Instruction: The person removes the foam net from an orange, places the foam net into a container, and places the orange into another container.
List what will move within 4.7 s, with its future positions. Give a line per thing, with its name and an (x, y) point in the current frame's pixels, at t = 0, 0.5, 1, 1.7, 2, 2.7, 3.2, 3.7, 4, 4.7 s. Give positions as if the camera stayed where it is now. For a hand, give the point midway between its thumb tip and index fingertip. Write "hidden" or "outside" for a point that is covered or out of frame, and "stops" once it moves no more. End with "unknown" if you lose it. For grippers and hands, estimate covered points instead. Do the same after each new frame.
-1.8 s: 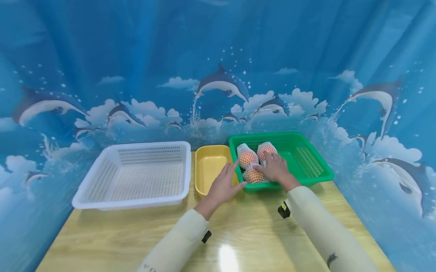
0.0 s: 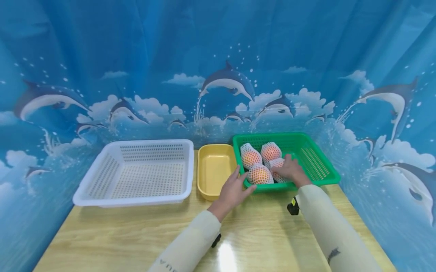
orange: (279, 170) (276, 162) (268, 159) (250, 160) (242, 168) (235, 179) (233, 184) (231, 183) (228, 181) (230, 188)
white foam net: (278, 169) (275, 161) (267, 158) (248, 159) (240, 166) (233, 178) (232, 184) (232, 183) (230, 181) (230, 188)
left hand: (251, 179) (251, 179) (245, 169) (237, 156) (235, 158) (234, 170) (231, 176) (224, 175) (219, 173) (219, 185)
right hand: (280, 162) (275, 156) (267, 155) (247, 157) (240, 164) (232, 178) (229, 183) (246, 171) (246, 175) (235, 182)

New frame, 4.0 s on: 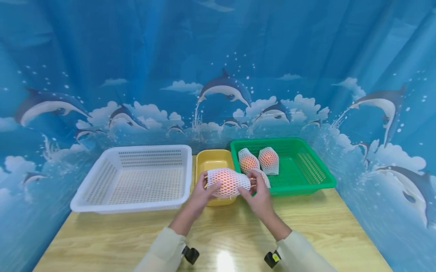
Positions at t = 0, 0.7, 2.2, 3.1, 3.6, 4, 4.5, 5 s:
orange: (225, 184) (228, 191) (222, 221) (220, 225) (220, 227) stops
white foam net: (228, 184) (228, 191) (222, 223) (220, 228) stops
left hand: (217, 177) (217, 189) (222, 217) (220, 221) (218, 221) stops
right hand: (243, 179) (233, 186) (224, 216) (226, 221) (224, 222) stops

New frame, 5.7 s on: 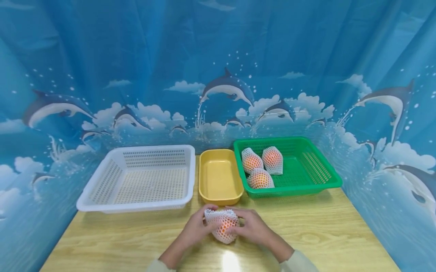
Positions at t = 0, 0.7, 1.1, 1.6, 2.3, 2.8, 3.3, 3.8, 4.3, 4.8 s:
white foam net: (223, 225) (224, 226) (224, 226) (223, 226) (222, 222) (223, 220) (224, 221) (224, 222) (226, 216) (228, 214)

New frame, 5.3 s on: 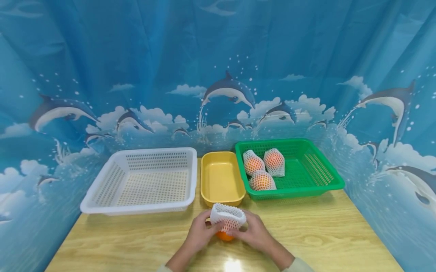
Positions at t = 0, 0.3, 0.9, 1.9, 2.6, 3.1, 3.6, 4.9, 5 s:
white foam net: (228, 218) (227, 214) (230, 209) (227, 182) (220, 166) (217, 169) (215, 176) (217, 178) (219, 179)
left hand: (223, 220) (223, 217) (226, 220) (225, 225) (224, 229) (223, 229) (221, 230) stops
right hand: (227, 223) (229, 221) (232, 218) (231, 195) (221, 178) (218, 177) (220, 177) (211, 172) (207, 172)

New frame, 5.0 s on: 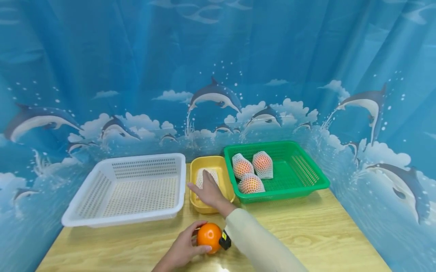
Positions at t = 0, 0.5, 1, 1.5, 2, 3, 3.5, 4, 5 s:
orange: (210, 238) (208, 242) (194, 253) (176, 222) (154, 191) (127, 190) (127, 194) (121, 202) (121, 204)
left hand: (208, 234) (207, 237) (194, 244) (169, 213) (147, 186) (123, 184) (125, 189) (120, 198) (121, 199)
right hand: (196, 177) (177, 189) (177, 196) stops

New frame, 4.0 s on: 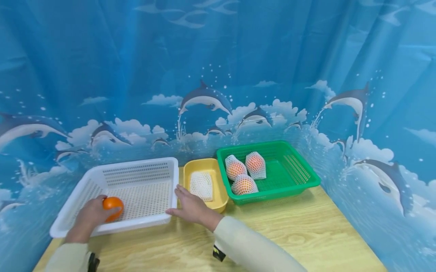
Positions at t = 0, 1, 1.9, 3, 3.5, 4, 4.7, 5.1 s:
orange: (112, 209) (112, 211) (117, 202) (101, 203) stops
left hand: (111, 204) (113, 205) (115, 200) (150, 180) (186, 183) (211, 187) (233, 190) (235, 192)
right hand: (170, 200) (169, 199) (170, 200) (201, 190) (218, 186) (234, 177) (242, 173) (240, 180)

